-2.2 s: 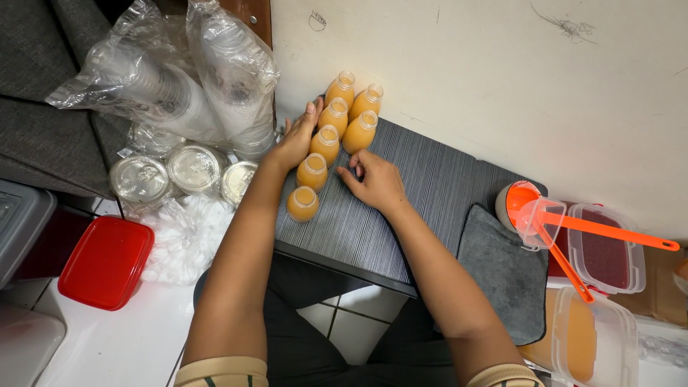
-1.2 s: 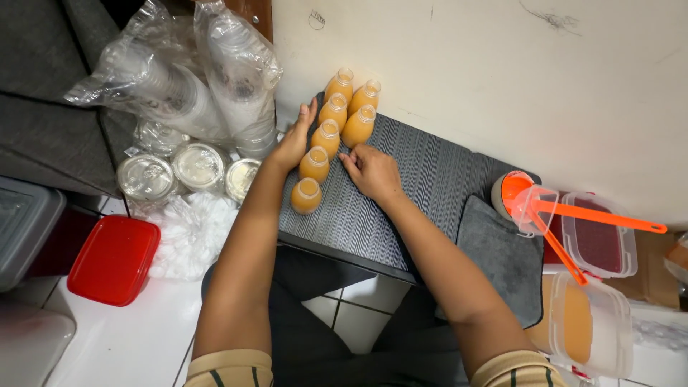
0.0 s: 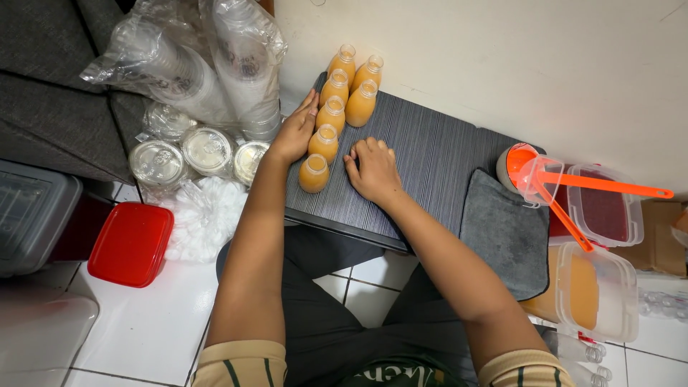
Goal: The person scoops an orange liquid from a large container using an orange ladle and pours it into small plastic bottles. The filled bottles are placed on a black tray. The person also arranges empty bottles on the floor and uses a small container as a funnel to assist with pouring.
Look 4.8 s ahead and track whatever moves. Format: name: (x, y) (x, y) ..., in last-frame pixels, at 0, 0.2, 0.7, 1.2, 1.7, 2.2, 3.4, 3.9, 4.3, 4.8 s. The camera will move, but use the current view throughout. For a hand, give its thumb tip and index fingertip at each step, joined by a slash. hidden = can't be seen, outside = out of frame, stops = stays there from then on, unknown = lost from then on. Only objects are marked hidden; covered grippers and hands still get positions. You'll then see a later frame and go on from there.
small clear plastic bottle: hidden hidden hidden hidden hidden hidden (607, 365) (592, 372) (550, 348) (554, 340)
small clear plastic bottle: hidden hidden hidden hidden hidden hidden outside outside outside (634, 359)
left hand: (312, 110)/(319, 94) (313, 110)/(319, 93) (309, 108)/(312, 93) (300, 136)/(293, 120) (300, 137)/(296, 124) (278, 143)/(277, 129) outside (559, 379)/(582, 357) (542, 358)/(554, 337) (544, 349)/(557, 329)
right hand: (347, 157)/(356, 161) (344, 169)/(353, 174) (339, 177)/(350, 181) (337, 175)/(350, 180) (337, 178)/(351, 182) (397, 241)/(396, 231) (621, 384)/(633, 364) (585, 384)/(592, 369) (591, 370)/(600, 359) (585, 358)/(594, 347)

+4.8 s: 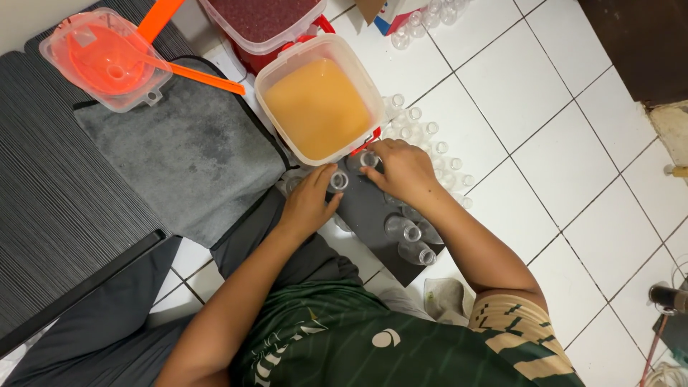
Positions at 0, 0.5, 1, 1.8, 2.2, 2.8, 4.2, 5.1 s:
small clear plastic bottle: (417, 253) (417, 253) (417, 253) (417, 253) (417, 253) (417, 253) (443, 225) (398, 197)
small clear plastic bottle: (396, 198) (396, 198) (404, 194) (371, 181) stops
small clear plastic bottle: (403, 229) (403, 229) (408, 226) (348, 199) stops
left hand: (339, 194)/(335, 166) (338, 195)/(331, 164) (403, 263)/(428, 249) (357, 212)/(357, 213) (357, 212)/(367, 211) (347, 209)/(363, 205) (430, 264)/(447, 263) (379, 247)/(390, 240)
right hand: (365, 172)/(369, 152) (362, 174)/(370, 149) (413, 209)/(413, 177) (378, 195)/(375, 174) (383, 197)/(380, 164) (424, 208)/(421, 187) (449, 248)/(450, 216) (406, 216)/(406, 194)

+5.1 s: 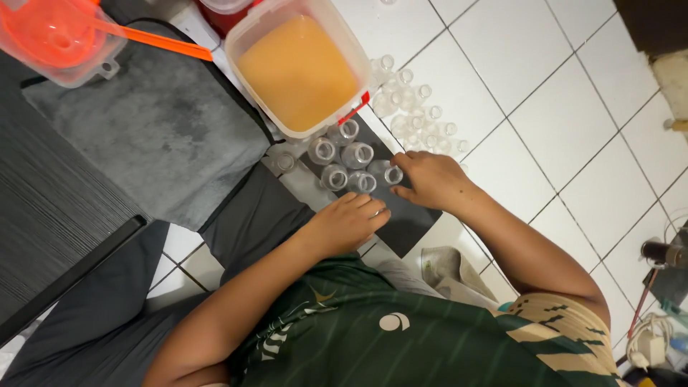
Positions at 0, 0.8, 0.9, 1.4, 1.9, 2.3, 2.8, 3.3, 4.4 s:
clear square plastic funnel: (59, 38) (59, 38) (59, 38) (59, 38) (84, 32) (129, 97) (150, 128) (345, 165) (380, 203)
small clear plastic bottle: (385, 173) (84, 232) (48, 227) (17, 190) (52, 179) (61, 175) (141, 151) (338, 164) (370, 192)
left hand: (371, 224)/(382, 216) (135, 223)/(13, 176) (133, 224)/(47, 170) (109, 175)/(30, 130) (130, 172)/(61, 127) (132, 172)/(73, 129) (191, 159)/(150, 119) (346, 175)/(331, 140) (371, 203)/(368, 170)
right hand: (397, 191)/(397, 167) (178, 243)/(139, 164) (138, 235)/(101, 162) (145, 98)/(144, 86) (130, 66)/(133, 78) (173, 93)/(184, 108) (186, 107)/(184, 106) (394, 108)/(382, 122) (415, 182)/(412, 186)

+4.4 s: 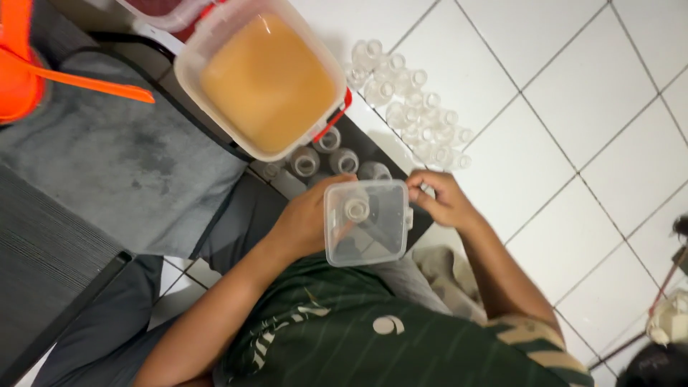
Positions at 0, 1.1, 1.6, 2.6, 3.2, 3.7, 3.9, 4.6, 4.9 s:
clear square plastic funnel: (365, 221) (237, 306) outside outside outside outside outside outside outside
orange plastic ladle: (52, 75) (52, 75) (52, 75) (45, 100) outside (121, 80) (237, 87) (238, 112) (240, 110)
small clear plastic bottle: (353, 211) (280, 238) (73, 260) (77, 230) (58, 235) (81, 231) (84, 228) (80, 232) (77, 230)
left hand: (356, 219)/(352, 183) (298, 243)/(280, 212) (113, 263)/(55, 238) (112, 245)/(46, 212) (94, 246)/(29, 217) (119, 246)/(57, 208) (117, 242)/(60, 208) (111, 241)/(46, 209) (112, 240)/(47, 206)
right hand: (408, 190)/(406, 193) (334, 206)/(333, 213) (74, 194)/(76, 148) (58, 128)/(70, 87) outside (150, 144)/(134, 99) (246, 118)/(247, 101) (223, 130)/(230, 125) (225, 125)/(231, 123)

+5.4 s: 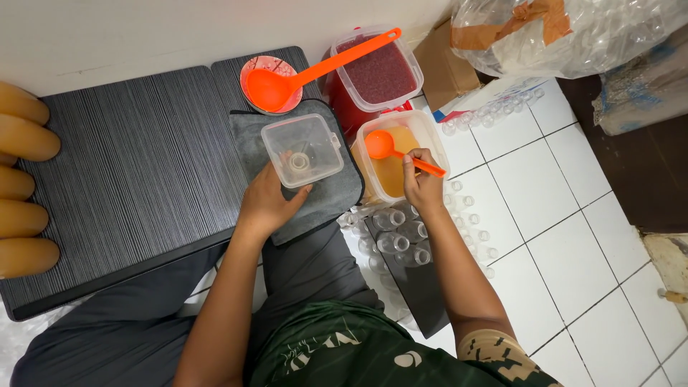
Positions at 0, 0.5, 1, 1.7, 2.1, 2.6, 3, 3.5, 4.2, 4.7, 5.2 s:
orange plastic ladle: (402, 156) (406, 158) (406, 159) (419, 152) (412, 144) (362, 163) (354, 169) (351, 175) (347, 180) (412, 155) (404, 150)
right hand: (409, 156)/(408, 159) (419, 155)/(416, 159) (416, 156)/(418, 159) (432, 152)/(433, 156) (438, 146)/(437, 149) (383, 168)/(389, 165) (370, 177)/(376, 172) (368, 188)/(372, 182) (366, 203)/(364, 197) (440, 180)/(436, 168) (405, 144)/(414, 148)

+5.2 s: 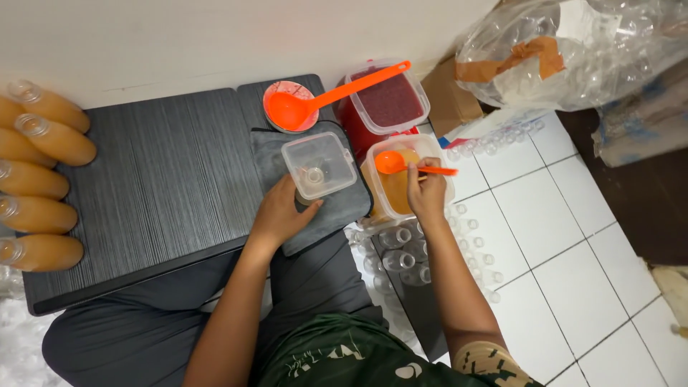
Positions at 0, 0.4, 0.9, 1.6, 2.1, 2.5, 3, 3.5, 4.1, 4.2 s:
orange plastic ladle: (412, 167) (401, 165) (401, 166) (413, 170) (427, 166) (388, 174) (372, 180) (361, 187) (358, 190) (372, 184)
right hand: (413, 162)/(421, 166) (397, 162)/(399, 164) (399, 163)/(400, 165) (421, 164)/(418, 169) (442, 167)/(440, 166) (407, 182)/(410, 173) (384, 189)/(387, 182) (373, 202)/(375, 196) (365, 211)/(365, 207) (380, 207)/(381, 198)

